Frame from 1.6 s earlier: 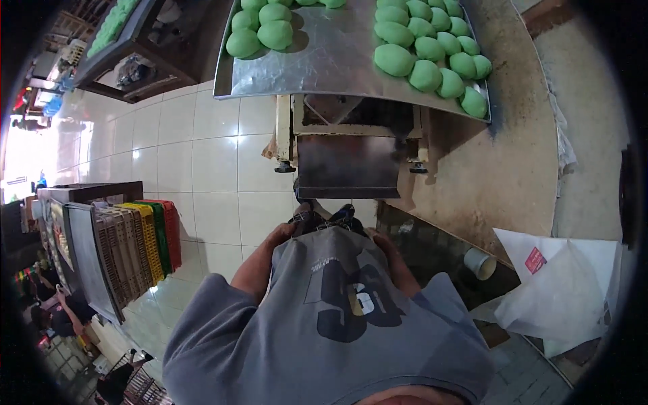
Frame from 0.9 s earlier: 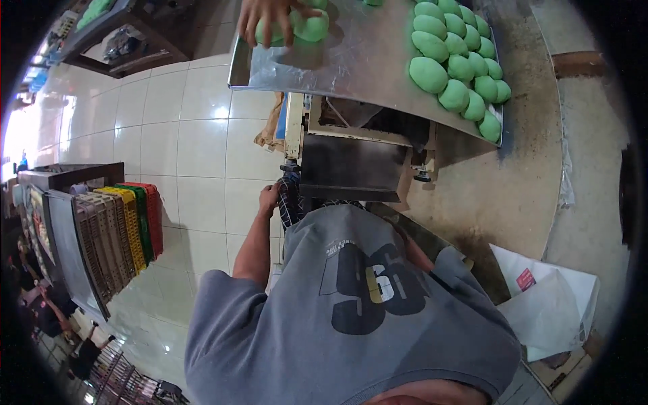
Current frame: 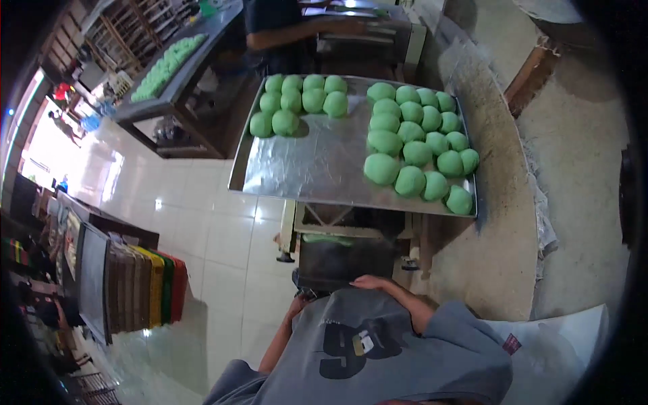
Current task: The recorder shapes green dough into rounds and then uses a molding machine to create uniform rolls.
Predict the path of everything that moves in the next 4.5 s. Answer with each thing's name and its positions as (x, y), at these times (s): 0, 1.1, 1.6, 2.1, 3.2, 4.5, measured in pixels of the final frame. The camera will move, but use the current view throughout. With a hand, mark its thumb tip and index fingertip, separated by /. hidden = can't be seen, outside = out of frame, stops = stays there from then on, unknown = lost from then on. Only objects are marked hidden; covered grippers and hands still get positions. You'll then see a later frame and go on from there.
bunch of green dough rolls: (326, 240) (377, 268) (311, 292) (346, 276) (293, 219) (260, 173)
bunch of green dough rolls: hidden hidden hidden (353, 257) hidden (360, 270)
left hand: (313, 295)/(313, 293) (333, 269)/(340, 256) (297, 270)/(308, 266) (340, 285)/(331, 264) (241, 192)/(255, 184) (338, 275)/(339, 261)
right hand: (349, 285)/(353, 288) (382, 270)/(379, 262) (389, 290)/(385, 280) (361, 290)/(364, 273) (340, 188)/(309, 192) (380, 270)/(376, 257)

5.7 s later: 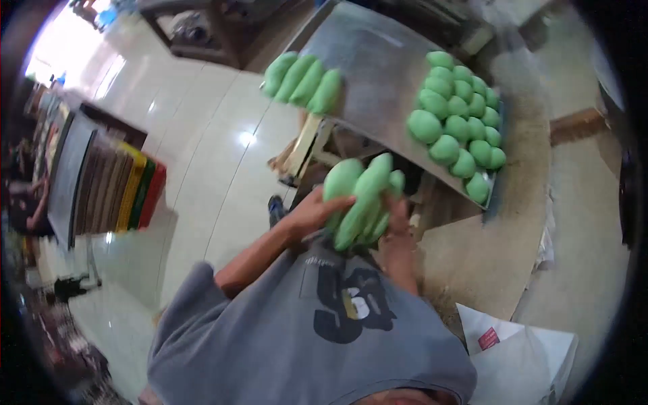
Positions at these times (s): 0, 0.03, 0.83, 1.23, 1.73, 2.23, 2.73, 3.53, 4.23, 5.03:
bunch of green dough rolls: (362, 200) (369, 194) (366, 106) stops
bunch of green dough rolls: hidden hidden (360, 198) (360, 198) (350, 200) (340, 222) (334, 81) (322, 41) stops
bunch of green dough rolls: hidden hidden hidden hidden hidden hidden (350, 195) (350, 195) (347, 206) (388, 93)
left hand: (350, 201)/(353, 192) (356, 194)/(358, 182) (316, 231)/(308, 226) (341, 217)/(338, 208) (332, 202)/(336, 181) (307, 210)/(310, 198) (286, 47)/(313, 52) (338, 228)/(334, 216) (330, 208)/(336, 200) (358, 63)/(355, 45)
right hand: (385, 191)/(379, 179) (398, 183)/(388, 172) (354, 253)/(359, 259) (373, 226)/(380, 223) (364, 220)/(372, 205) (377, 235)/(377, 225) (400, 79)/(372, 73) (363, 237)/(376, 225) (366, 217)/(369, 208) (462, 93)/(439, 83)

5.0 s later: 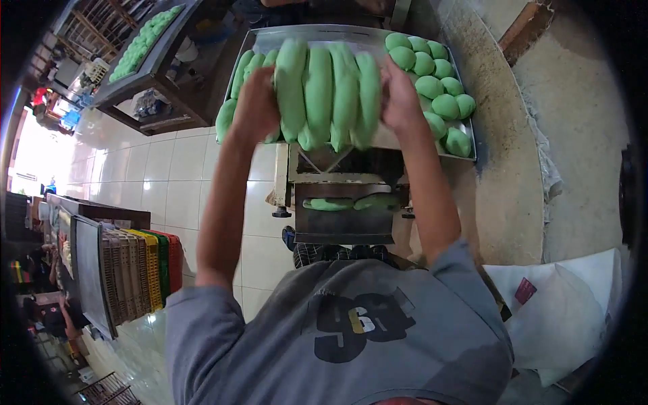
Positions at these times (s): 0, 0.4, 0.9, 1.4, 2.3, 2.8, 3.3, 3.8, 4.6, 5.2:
bunch of green dough rolls: (327, 96) (324, 73) stops
bunch of green dough rolls: (349, 204) (349, 204) (341, 203) (344, 216) (276, 51) (270, 44) stops
bunch of green dough rolls: hidden hidden hidden hidden (350, 205) (350, 205) (350, 205) (348, 214) (342, 96) (329, 42)
left hand: (279, 86)/(272, 70) (301, 197)/(302, 204) (331, 220)/(327, 199) (327, 222)/(333, 213) (195, 29)/(219, 36) (325, 228)/(324, 228) (341, 232)/(335, 221) (332, 226)/(333, 209) (289, 72)/(303, 66) (341, 240)/(336, 234)
right hand: (391, 62)/(364, 64) (372, 212)/(370, 222) (375, 216)/(373, 198) (377, 217)/(371, 205) (345, 15)/(325, 29) (353, 246)/(360, 246) (372, 219)/(375, 203) (370, 221)/(369, 205) (400, 70)/(376, 68) (360, 265)/(365, 265)

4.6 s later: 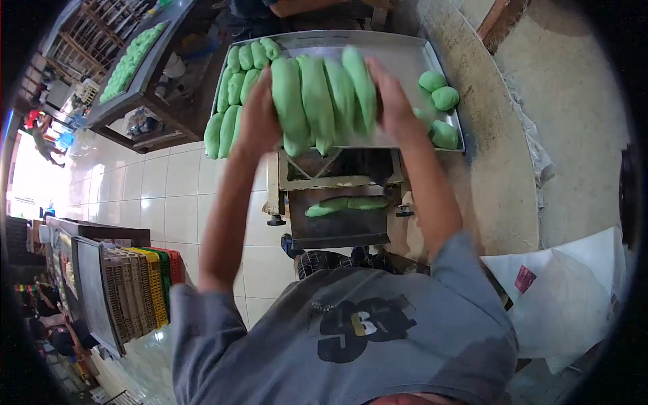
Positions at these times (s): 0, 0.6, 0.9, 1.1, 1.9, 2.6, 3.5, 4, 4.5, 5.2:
bunch of green dough rolls: (324, 101) (308, 49) (308, 49) (308, 49) (308, 49) (308, 49) hidden hidden hidden hidden
bunch of green dough rolls: (346, 206) (346, 206) (346, 206) (347, 204) (347, 238) (366, 121) stops
bunch of green dough rolls: hidden hidden hidden hidden (351, 198) (351, 198) (343, 208) (346, 218) (350, 235) (357, 87)
left hand: (268, 83)/(282, 76) (337, 243)/(331, 238) (341, 245)/(336, 233) (337, 220)/(331, 201) (305, 247)/(300, 232) (303, 118)/(306, 120) (323, 216)/(315, 195) (326, 235)/(320, 220) (329, 244)/(330, 228) (307, 157)/(312, 161)
right hand: (378, 70)/(355, 70) (358, 267)/(364, 266) (367, 229)/(372, 218) (372, 211)/(372, 199) (390, 239)/(389, 226) (433, 127)/(425, 126) (364, 216)/(364, 208) (377, 220)/(373, 209) (374, 229)/(370, 219) (401, 183)/(400, 187)

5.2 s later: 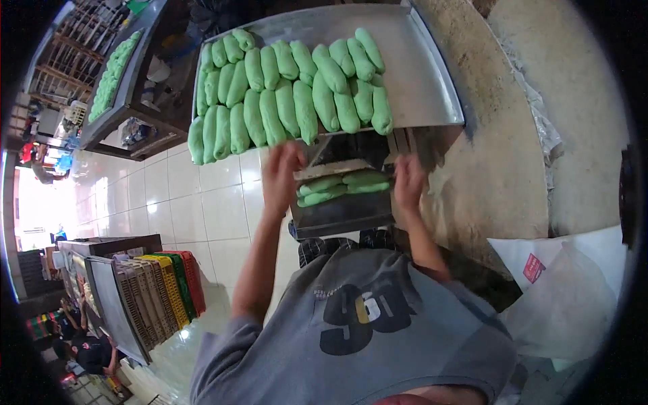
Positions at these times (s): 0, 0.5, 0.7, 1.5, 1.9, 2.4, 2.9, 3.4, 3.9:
bunch of green dough rolls: (342, 187) (343, 187) (344, 191) (316, 194) (282, 29) hidden hidden hidden hidden
bunch of green dough rolls: hidden hidden hidden hidden (345, 192) (345, 192) (346, 191) (350, 212) (350, 209)
left hand: (292, 151)/(298, 153) (325, 201)/(315, 180) (326, 202)/(325, 185) (299, 202)/(280, 171) (191, 58)/(198, 53) (348, 244)/(345, 240) (334, 205)/(326, 183) (325, 228)/(321, 214) (337, 213)/(328, 186)
right hand: (398, 164)/(399, 168) (367, 196)/(368, 181) (371, 205)/(369, 194) (346, 182)/(339, 163) (391, 30)/(377, 40) (359, 235)/(361, 229) (364, 202)/(368, 192) (377, 213)/(373, 201) (368, 203)/(366, 186)

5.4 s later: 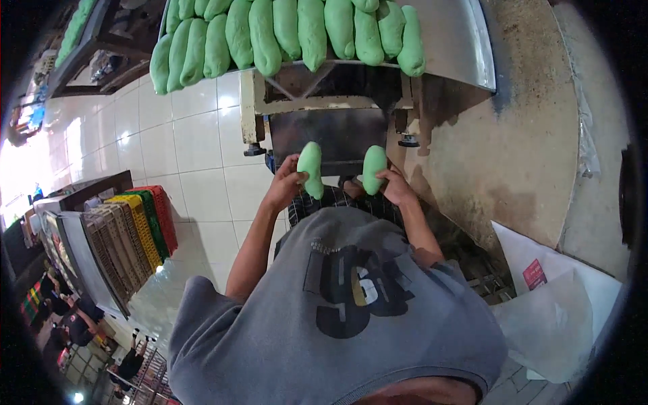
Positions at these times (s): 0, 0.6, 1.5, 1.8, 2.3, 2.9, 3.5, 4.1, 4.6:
bunch of short green dough rolls: (342, 170) (324, 166) (285, 219) (296, 207) (295, 211) (284, 231) (375, 55) outside outside
short green dough roll: hidden hidden hidden hidden hidden hidden (376, 138) (376, 138) (338, 154)
left hand: (304, 171)/(306, 160) (285, 182)/(309, 178) (249, 221)/(274, 198) (255, 218)/(269, 204) (251, 232)/(262, 216) (248, 250)/(253, 232) (251, 13)/outside (314, 184)/(312, 186) (314, 169)/(322, 170)
right hand: (377, 170)/(375, 155) (353, 132)/(332, 144) (342, 157)/(345, 133) (297, 173)/(295, 170) (291, 176)/(291, 157) (309, 154)/(303, 132) (463, 61)/(482, 25) (348, 166)/(345, 148) (331, 157)/(343, 141)

